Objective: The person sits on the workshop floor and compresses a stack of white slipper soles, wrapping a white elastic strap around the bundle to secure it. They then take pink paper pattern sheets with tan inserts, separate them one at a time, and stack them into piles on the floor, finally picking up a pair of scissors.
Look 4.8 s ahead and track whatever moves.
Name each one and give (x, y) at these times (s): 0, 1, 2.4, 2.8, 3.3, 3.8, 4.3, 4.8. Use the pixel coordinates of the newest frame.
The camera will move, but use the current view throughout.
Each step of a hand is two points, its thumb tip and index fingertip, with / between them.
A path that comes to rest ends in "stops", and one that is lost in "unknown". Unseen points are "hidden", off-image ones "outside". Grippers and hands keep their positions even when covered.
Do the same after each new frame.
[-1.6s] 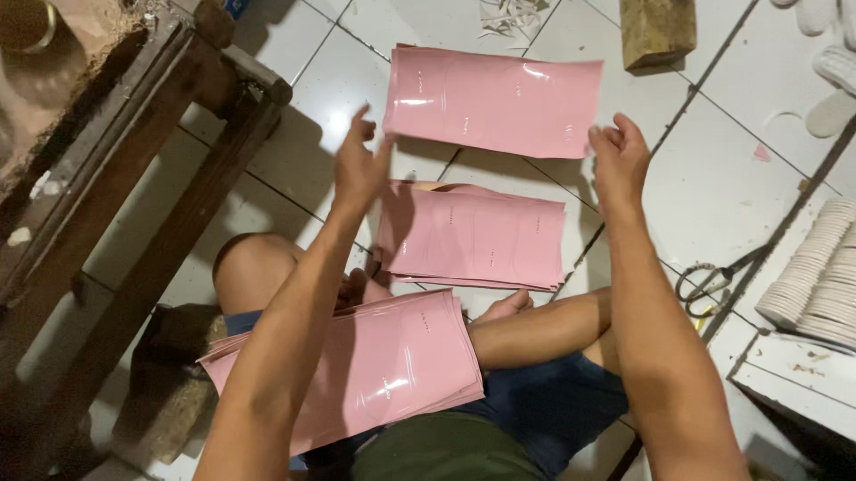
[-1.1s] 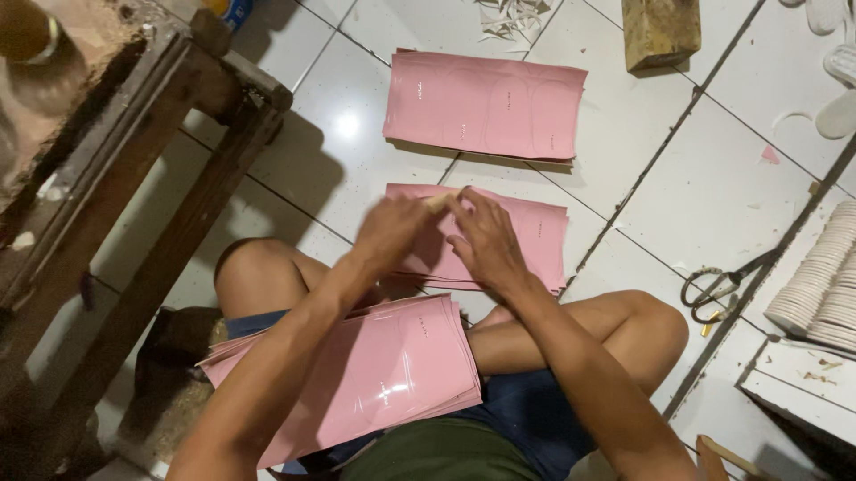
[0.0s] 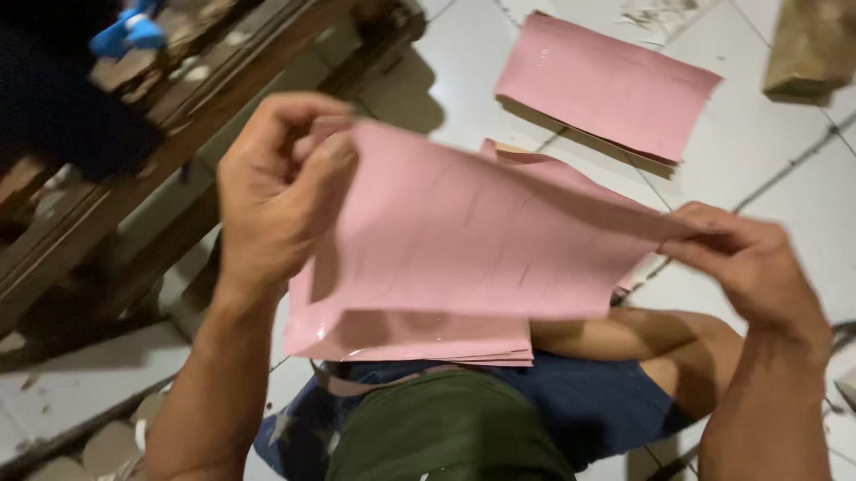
pink pattern sheet: (475, 227) (419, 313) (419, 313) (419, 313) (419, 313) (419, 313) (419, 313) hidden
pink pattern sheet: (562, 174) (560, 215) (601, 98) (608, 88) stops
pink pattern sheet: hidden hidden (540, 245) (535, 236) (619, 196) (635, 178) (540, 181) (407, 311)
left hand: (342, 147)/(340, 127) (480, 196)/(493, 164) (522, 63)/(519, 50) (482, 190)/(487, 173) (554, 119)/(575, 93) (509, 181)/(512, 180) (421, 157)/(424, 157) (315, 309)/(315, 307)
right hand: (679, 250)/(668, 229) (560, 271)/(565, 257) (665, 135)/(687, 118) (606, 215)/(630, 191) (686, 199)/(677, 173) (735, 223)/(747, 211) (670, 258)/(669, 246) (531, 338)/(524, 337)

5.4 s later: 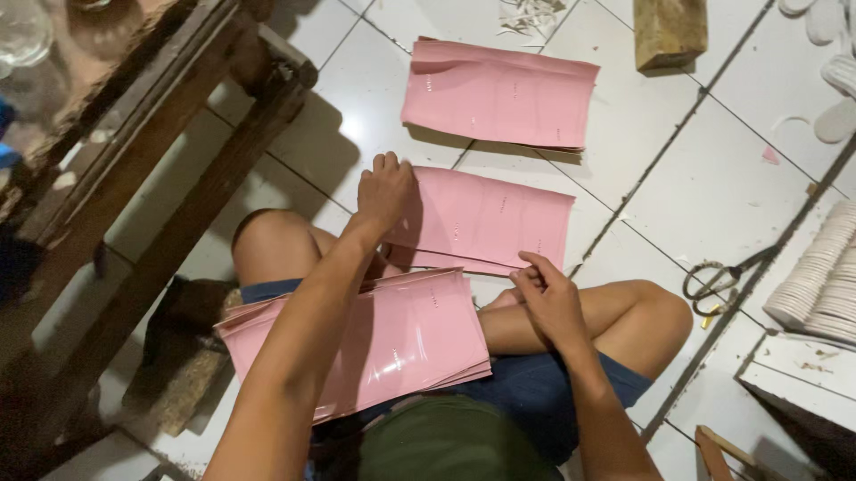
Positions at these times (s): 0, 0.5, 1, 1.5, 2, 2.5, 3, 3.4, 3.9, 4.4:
pink pattern sheet: (481, 219) (562, 190) (595, 169) (376, 286) (484, 132) (494, 98) stops
pink pattern sheet: hidden (489, 245) (489, 245) (489, 245) (489, 245) (489, 245) (492, 245) (672, 140) (495, 220) (430, 223)
left hand: (403, 206)/(408, 157) (470, 150)/(482, 98) (453, 212)/(458, 192) (227, 324)/(232, 317) (385, 132)/(388, 133) (412, 109)/(396, 92) (469, 230)/(472, 216) (402, 178)/(460, 163) (368, 274)/(372, 254) (300, 261)/(301, 244)
right hand: (515, 276)/(520, 255) (641, 175)/(627, 156) (711, 186)/(725, 160) (561, 271)/(556, 262) (591, 167)/(584, 166) (579, 159)/(597, 147) (506, 242)/(510, 197) (770, 136)/(766, 108) (615, 231)/(617, 213) (570, 244)/(563, 237)

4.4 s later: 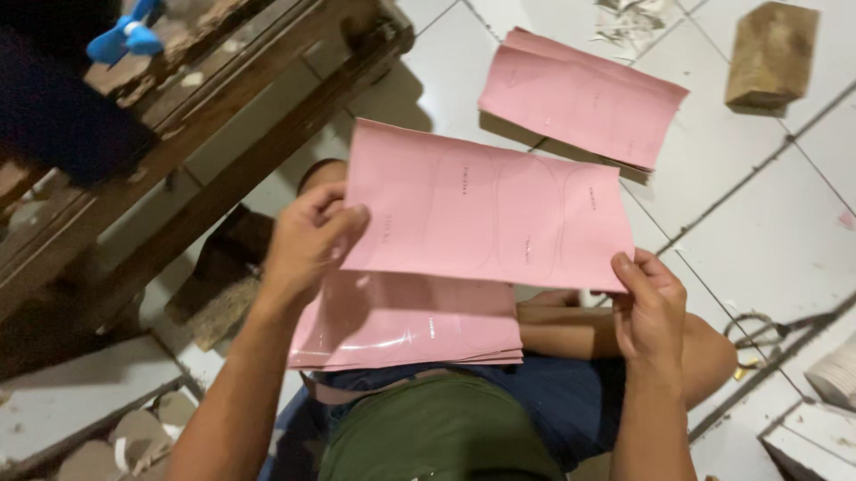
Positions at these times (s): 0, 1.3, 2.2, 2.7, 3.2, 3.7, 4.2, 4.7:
pink pattern sheet: (488, 208) (380, 310) hidden hidden hidden hidden hidden hidden
stack of pink pattern sheets: (405, 323) (382, 311) (542, 177) (575, 109) (552, 131) (573, 91) (693, 133) (714, 168)
left hand: (360, 214)/(363, 200) (300, 301)/(305, 283) (456, 150)/(462, 141) (487, 92)/(491, 86) (484, 111)/(476, 115) (620, 145)/(667, 118) (800, 63)/(752, 60) (627, 111)/(618, 119)
right hand: (621, 260)/(615, 252) (492, 327)/(481, 304) (624, 236)/(624, 216) (657, 173)/(654, 160) (619, 169)/(624, 171) (608, 156)/(617, 139) (682, 277)/(693, 245) (851, 193)/outside

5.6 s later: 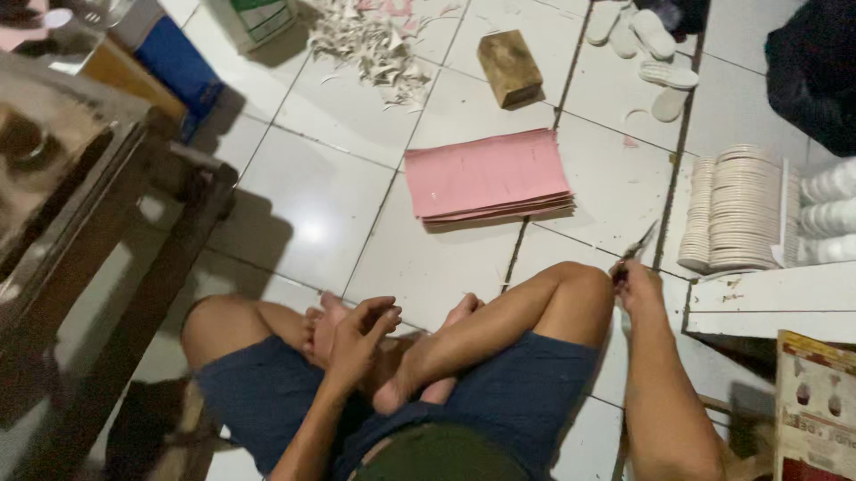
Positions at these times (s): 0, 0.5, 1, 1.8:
black metal scissors: (633, 254) (577, 258) (524, 296) (519, 272)
left hand: (391, 318)/(392, 303) (384, 330)/(385, 314) (436, 398)/(440, 367) (416, 260)/(417, 256)
right hand: (618, 245)/(614, 251) (555, 261)/(545, 264) (515, 301)/(498, 306) (510, 277)/(497, 290)

